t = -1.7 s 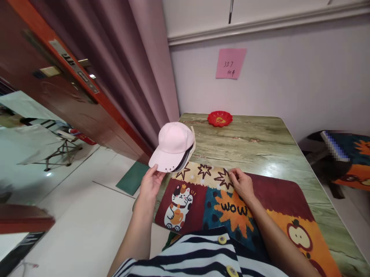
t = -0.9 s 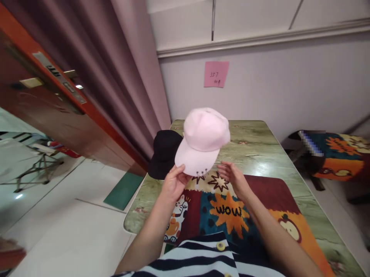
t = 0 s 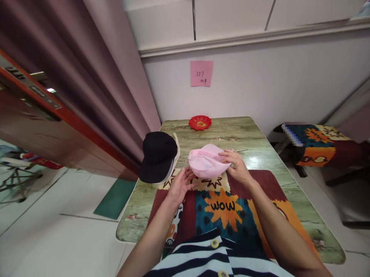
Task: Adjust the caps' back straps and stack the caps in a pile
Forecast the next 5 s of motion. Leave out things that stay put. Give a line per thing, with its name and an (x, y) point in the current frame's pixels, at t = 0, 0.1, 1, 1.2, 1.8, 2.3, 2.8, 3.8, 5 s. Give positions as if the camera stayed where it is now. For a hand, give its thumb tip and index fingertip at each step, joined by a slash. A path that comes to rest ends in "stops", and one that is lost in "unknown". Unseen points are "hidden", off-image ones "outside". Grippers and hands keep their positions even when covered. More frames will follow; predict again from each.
pink baseball cap: (208, 161) (211, 159) (211, 160) (212, 160) (214, 163) stops
left hand: (184, 167)/(190, 168) (193, 173)/(194, 171) (197, 160)/(196, 161) (202, 155)/(199, 156) (212, 161)/(210, 162) (211, 165)/(214, 157) (212, 165)/(210, 157) (213, 168)/(211, 159) (211, 169)/(210, 160)
right hand: (225, 165)/(220, 166) (232, 167)/(225, 165) (221, 162)/(221, 164) (222, 158)/(220, 159) (211, 160)/(215, 169) (214, 159)/(215, 168) (215, 160)/(218, 168) (212, 163)/(213, 169) (211, 163)/(210, 166)

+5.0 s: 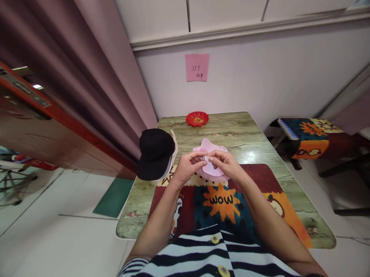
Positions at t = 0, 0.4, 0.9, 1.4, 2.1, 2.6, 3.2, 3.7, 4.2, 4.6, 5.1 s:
left hand: (209, 165)/(208, 155) (210, 163)/(209, 155) (211, 165)/(210, 159) (213, 166)/(210, 159) (213, 165)/(207, 160) (214, 166)/(208, 160) (213, 165)/(210, 161) (207, 159)/(205, 159) (209, 162)/(205, 165) (197, 157)/(195, 161) (207, 163)/(210, 157)
right hand: (209, 158)/(208, 162) (210, 158)/(210, 161) (212, 160)/(211, 163) (211, 160)/(212, 164) (210, 159)/(212, 164) (211, 161)/(212, 165) (211, 160)/(213, 166) (210, 160)/(211, 163) (207, 165)/(204, 159) (207, 166)/(206, 160) (226, 172)/(224, 171)

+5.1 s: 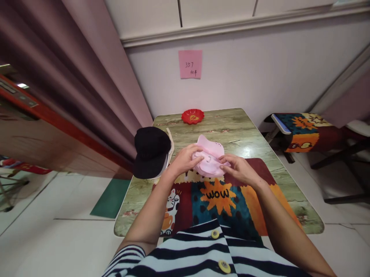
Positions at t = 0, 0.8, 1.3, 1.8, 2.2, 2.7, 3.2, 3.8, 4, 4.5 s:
pink baseball cap: (208, 156) (205, 156) (206, 157) (206, 160) (206, 164) (205, 168) stops
left hand: (202, 158)/(205, 153) (197, 160)/(199, 160) (207, 154)/(210, 157) (209, 166)/(209, 162) (212, 170)/(208, 163) (212, 173)/(211, 164) (209, 171)/(209, 163) (209, 170)/(211, 164) (208, 171)/(211, 166) (209, 174)/(213, 168)
right hand: (221, 167)/(219, 166) (210, 163)/(209, 157) (211, 159)/(210, 159) (215, 156)/(212, 159) (214, 158)/(213, 160) (212, 164)/(214, 166) (214, 164)/(215, 166) (211, 168)/(216, 170) (209, 170)/(215, 170) (211, 176)/(214, 175)

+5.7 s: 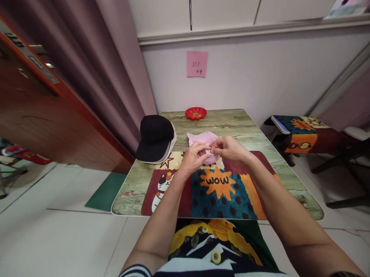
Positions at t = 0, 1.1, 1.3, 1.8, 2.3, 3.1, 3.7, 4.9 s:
left hand: (209, 155)/(212, 150) (207, 154)/(210, 148) (208, 154)/(206, 150) (210, 155)/(209, 155) (208, 154)/(206, 156) (194, 152)/(195, 153) (202, 150)/(202, 152) (193, 141)/(193, 139)
right hand: (211, 152)/(214, 154) (207, 150)/(207, 150) (209, 150)/(207, 150) (210, 151)/(210, 151) (207, 154)/(206, 150) (206, 152)/(204, 149) (208, 152)/(209, 150) (221, 140)/(216, 137)

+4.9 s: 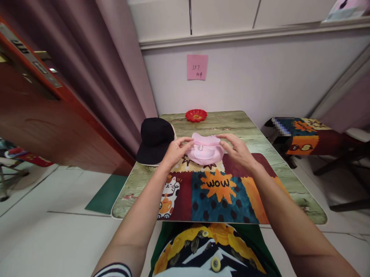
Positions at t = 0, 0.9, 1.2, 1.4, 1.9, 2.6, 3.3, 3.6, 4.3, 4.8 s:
pink baseball cap: (205, 149) (209, 149) (213, 148) (208, 131) (212, 136) (233, 93) (243, 134) (247, 129) (247, 132) (244, 132)
left hand: (194, 144)/(194, 142) (194, 145)/(191, 139) (197, 144)/(196, 139) (196, 144)/(196, 142) (202, 145)/(203, 146) (200, 144)/(202, 146) (202, 147)/(202, 147) (202, 147)/(201, 148) (209, 151)/(207, 150) (209, 153)/(207, 153)
right hand: (221, 142)/(217, 140) (222, 149)/(220, 141) (221, 146)/(220, 142) (223, 140)/(222, 138) (227, 139)/(225, 140) (242, 120)/(244, 116) (253, 151)/(256, 146) (254, 146)/(258, 143) (256, 150)/(261, 148) (261, 152)/(271, 154)

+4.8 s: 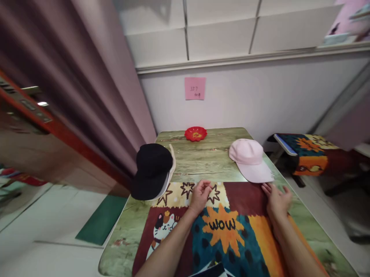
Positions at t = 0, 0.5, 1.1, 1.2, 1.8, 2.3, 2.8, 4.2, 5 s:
black baseball cap: (152, 170) (152, 170) (153, 167) (148, 161) (206, 182) (211, 186) (208, 165) (207, 173) (205, 176)
left hand: (211, 186)/(210, 184) (177, 161)/(167, 153) (150, 158)/(137, 151) (142, 155)/(127, 149) (193, 173)/(184, 162) (183, 170)/(191, 172) (190, 167)/(190, 163) (195, 170)/(198, 167) (194, 172)/(195, 170)
right hand: (269, 182)/(280, 183) (257, 184)/(259, 185) (257, 186)/(258, 184) (258, 186)/(259, 184) (220, 165)/(210, 163) (230, 165)/(223, 163) (229, 166)/(229, 163) (214, 171)/(214, 170) (208, 162)/(210, 164)

